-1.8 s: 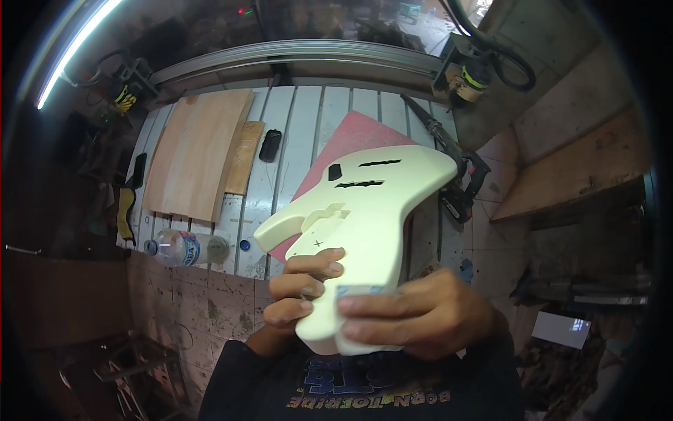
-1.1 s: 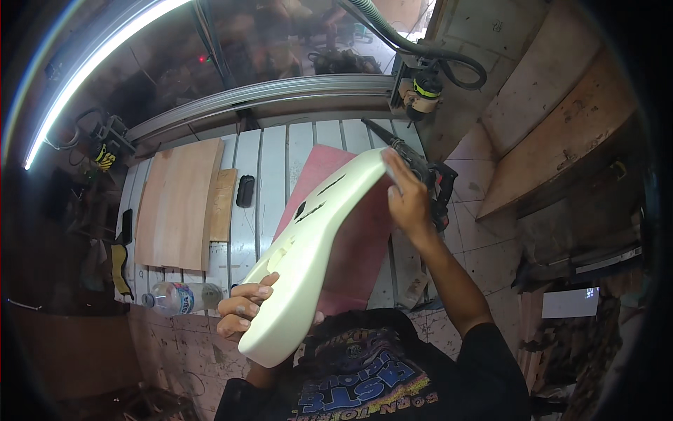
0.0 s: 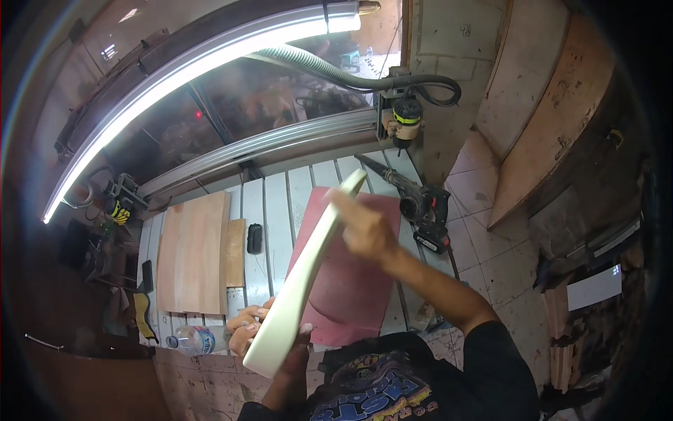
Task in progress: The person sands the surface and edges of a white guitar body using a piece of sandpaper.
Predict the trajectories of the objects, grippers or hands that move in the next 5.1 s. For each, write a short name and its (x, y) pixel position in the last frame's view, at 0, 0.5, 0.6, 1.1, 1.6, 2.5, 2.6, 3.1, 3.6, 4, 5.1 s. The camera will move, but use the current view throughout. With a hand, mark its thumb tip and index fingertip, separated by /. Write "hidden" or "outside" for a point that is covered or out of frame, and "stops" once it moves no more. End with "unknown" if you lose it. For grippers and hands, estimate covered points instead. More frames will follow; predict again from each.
white guitar body: (308, 261) (294, 250) (291, 256) (290, 258) (296, 268) (302, 266) (296, 269) (294, 270) (291, 273) (291, 272) (286, 274)
piece of sandpaper: (334, 199) (275, 286) (295, 235) (328, 176) (307, 232) (332, 196) (313, 237) (377, 182) (354, 178) (321, 218) (278, 315)
left hand: (317, 323)/(251, 321) (292, 311)/(232, 290) (291, 312)/(233, 287) (294, 310)/(248, 294) (310, 322)/(262, 298) (319, 320)/(275, 294) (315, 323)/(271, 299) (306, 319)/(263, 295) (304, 324)/(262, 302) (298, 322)/(257, 301) (297, 319)/(263, 296)
right hand: (357, 224)/(335, 197) (303, 289)/(270, 266) (308, 269)/(278, 245) (337, 220)/(311, 194) (343, 225)/(313, 212) (356, 223)/(329, 201) (348, 236)/(318, 217) (388, 185)/(375, 178) (368, 201)/(347, 176) (343, 232)/(318, 220) (313, 310)/(266, 301)

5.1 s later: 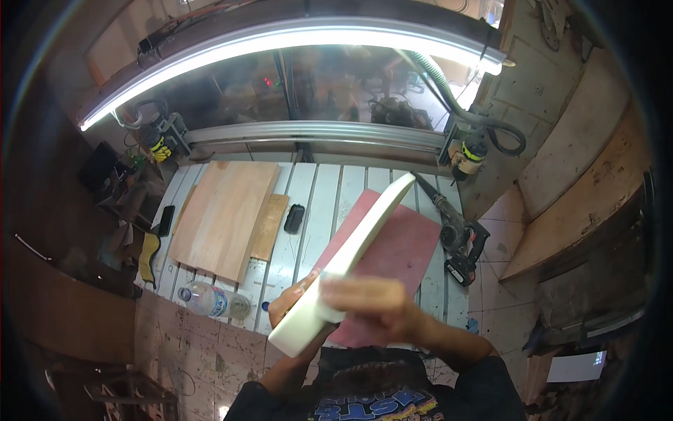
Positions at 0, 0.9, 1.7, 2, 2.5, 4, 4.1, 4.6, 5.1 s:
white guitar body: (342, 261) (345, 262) (350, 264) (354, 262) (355, 264) (349, 257) (353, 262) stops
piece of sandpaper: (331, 298) (356, 277) (363, 289) (368, 273) (360, 313) (358, 265) (351, 303) (366, 268) (368, 279)
left hand: (339, 307)/(310, 276) (334, 296)/(328, 274) (326, 305)/(331, 276) (344, 312)/(328, 287) (360, 319)/(332, 294) (325, 315)/(321, 275) (328, 310)/(329, 278) (359, 326)/(331, 301) (362, 321)/(324, 296)
right hand: (363, 301)/(328, 280) (368, 306)/(346, 298) (379, 311)/(355, 302) (379, 314)/(357, 304) (383, 318)/(358, 308) (378, 300)/(351, 284) (376, 319)/(345, 307) (381, 314)/(357, 294) (388, 308)/(361, 293)

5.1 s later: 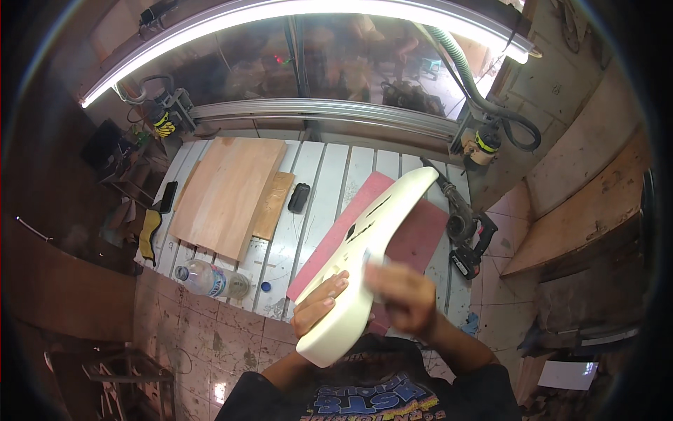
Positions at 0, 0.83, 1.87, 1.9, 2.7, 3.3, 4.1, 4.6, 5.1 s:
white guitar body: (359, 246) (356, 248) (355, 232) (354, 233) (345, 238) (353, 240) (360, 248) (355, 252) (365, 251)
piece of sandpaper: (371, 266) (425, 173) (366, 211) (374, 206) (394, 172) (413, 164) (387, 198) (367, 225) (428, 177)
left hand: (362, 310)/(324, 282) (360, 306)/(322, 279) (355, 292)/(301, 252) (350, 290)/(298, 251) (327, 294)/(283, 259) (344, 300)/(298, 262) (357, 315)/(311, 274) (356, 320)/(311, 277) (361, 319)/(318, 275)
right hand: (390, 298)/(363, 281) (422, 210)/(408, 185) (366, 258)/(349, 226) (368, 252)/(351, 218) (399, 203)/(384, 175) (409, 194)/(393, 168) (400, 235)/(375, 201) (395, 232)/(373, 208) (426, 207)/(413, 181)

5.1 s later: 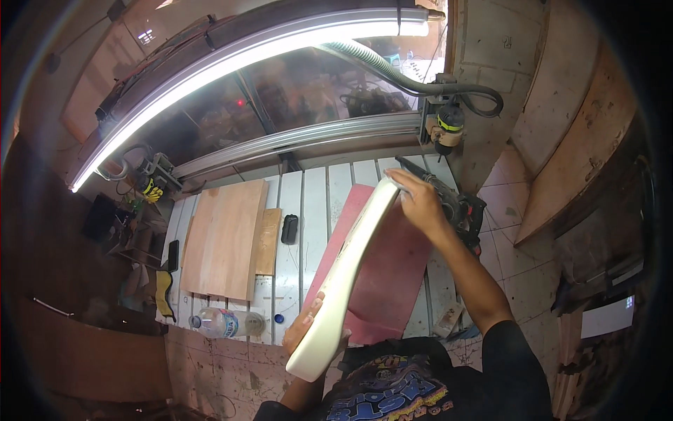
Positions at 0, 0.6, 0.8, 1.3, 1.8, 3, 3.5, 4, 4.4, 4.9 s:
white guitar body: (343, 268) (335, 267) (327, 265) (318, 261) (318, 263) (317, 285) (321, 294) (315, 294) (311, 293) (316, 286)
piece of sandpaper: (394, 179) (357, 221) (349, 219) (303, 284) (331, 219) (327, 257) (351, 210) (319, 251) (338, 212) (348, 213)
left hand: (356, 332)/(304, 300) (345, 323)/(290, 293) (334, 324)/(281, 296) (310, 322)/(266, 298) (302, 327)/(269, 305) (289, 349)/(263, 327) (296, 365)/(275, 345) (290, 365)/(279, 346) (284, 366)/(274, 349) (325, 358)/(315, 348)
right hand: (401, 208)/(380, 188) (382, 230)/(356, 210) (376, 232)/(349, 211) (325, 299)/(297, 275) (340, 259)/(317, 227) (349, 251)/(320, 238) (365, 235)/(337, 216) (354, 247)/(319, 233) (354, 233)/(326, 211) (336, 226)/(336, 201)

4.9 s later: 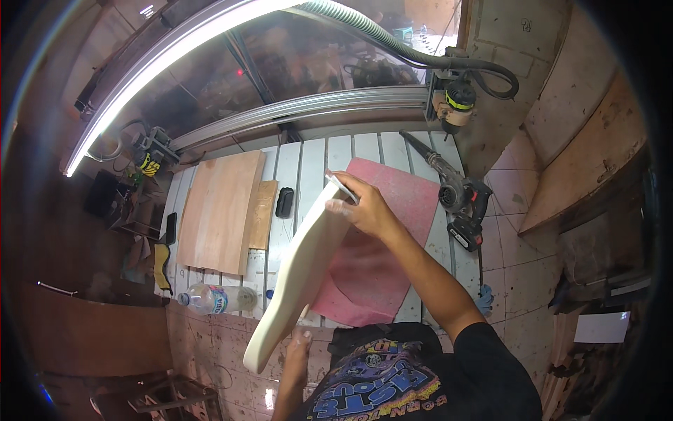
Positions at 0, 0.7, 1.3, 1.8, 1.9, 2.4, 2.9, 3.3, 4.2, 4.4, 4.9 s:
piece of sandpaper: (343, 188) (326, 187) (324, 194) (294, 226) (326, 181) (296, 220) (317, 202) (304, 235) (309, 234) (315, 214) (345, 188)
left hand: (313, 337)/(305, 325) (316, 231)/(297, 210) (312, 232)/(295, 210) (308, 235)/(288, 213) (308, 236)/(288, 213) (307, 232)/(290, 210) (316, 233)/(299, 214) (316, 234)/(297, 221) (322, 254)/(301, 244) stops
right hand: (328, 202)/(331, 175) (333, 216)/(310, 191) (331, 220)/(310, 192) (318, 227)/(295, 205) (325, 216)/(306, 191) (322, 225)/(298, 202) (333, 213)/(311, 195) (324, 245)/(294, 229) (334, 237)/(304, 222) (339, 223)/(310, 206) (346, 207)/(327, 186)

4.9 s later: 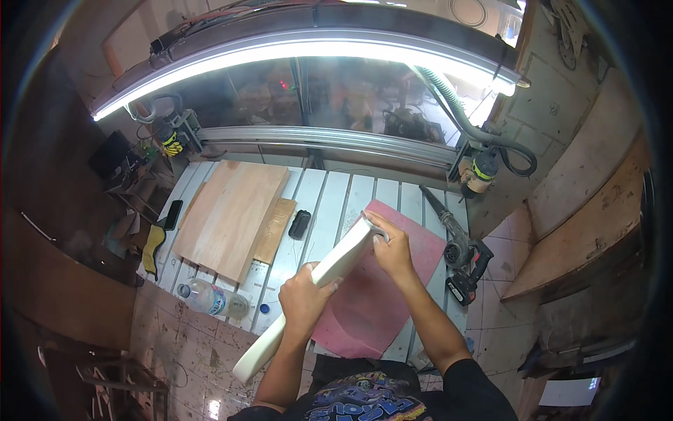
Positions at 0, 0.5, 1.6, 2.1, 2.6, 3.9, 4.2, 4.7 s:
white guitar body: (316, 282) (308, 283) (309, 299) (310, 298) (310, 294) (315, 290) (312, 285) (309, 300)
piece of sandpaper: (374, 226) (341, 244) (337, 258) (347, 256) (373, 219) (376, 224) (401, 202) (359, 192)
left hand: (337, 280)/(318, 270) (333, 279)/(311, 269) (307, 323)/(287, 318) (311, 319)/(290, 311) (310, 317)/(289, 309) (284, 350)/(268, 339) (278, 345)/(259, 335) (308, 319)/(284, 314)
right hand: (371, 244)/(359, 220) (363, 252)/(344, 228) (351, 270)/(328, 255) (370, 258)/(349, 235) (376, 243)/(363, 215) (380, 234)/(365, 211) (397, 218)/(390, 199) (364, 212)/(364, 213)

